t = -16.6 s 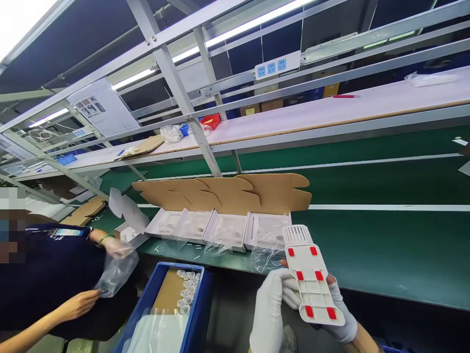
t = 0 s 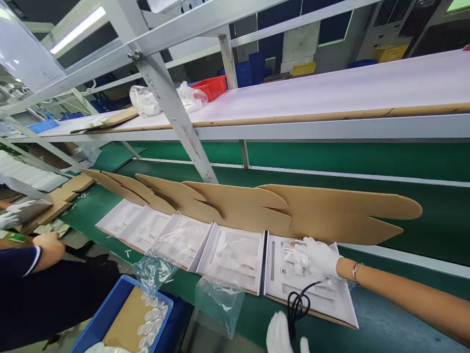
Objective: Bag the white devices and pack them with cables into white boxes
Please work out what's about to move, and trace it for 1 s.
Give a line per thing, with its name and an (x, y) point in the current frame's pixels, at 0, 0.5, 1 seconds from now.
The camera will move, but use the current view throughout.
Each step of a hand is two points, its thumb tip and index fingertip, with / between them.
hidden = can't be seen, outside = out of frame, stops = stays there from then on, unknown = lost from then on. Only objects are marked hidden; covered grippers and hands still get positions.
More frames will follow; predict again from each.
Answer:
white device with red pads: (295, 259) (304, 267) (304, 267)
clear plastic bag: (312, 267) (324, 280) (324, 280)
coiled black cable: (297, 308) (294, 310) (301, 333)
left hand: (305, 319)/(286, 293) (304, 337)/(295, 331) outside/(310, 338)
right hand: (314, 263)/(292, 246) (340, 257)/(335, 260) (306, 307)/(298, 282)

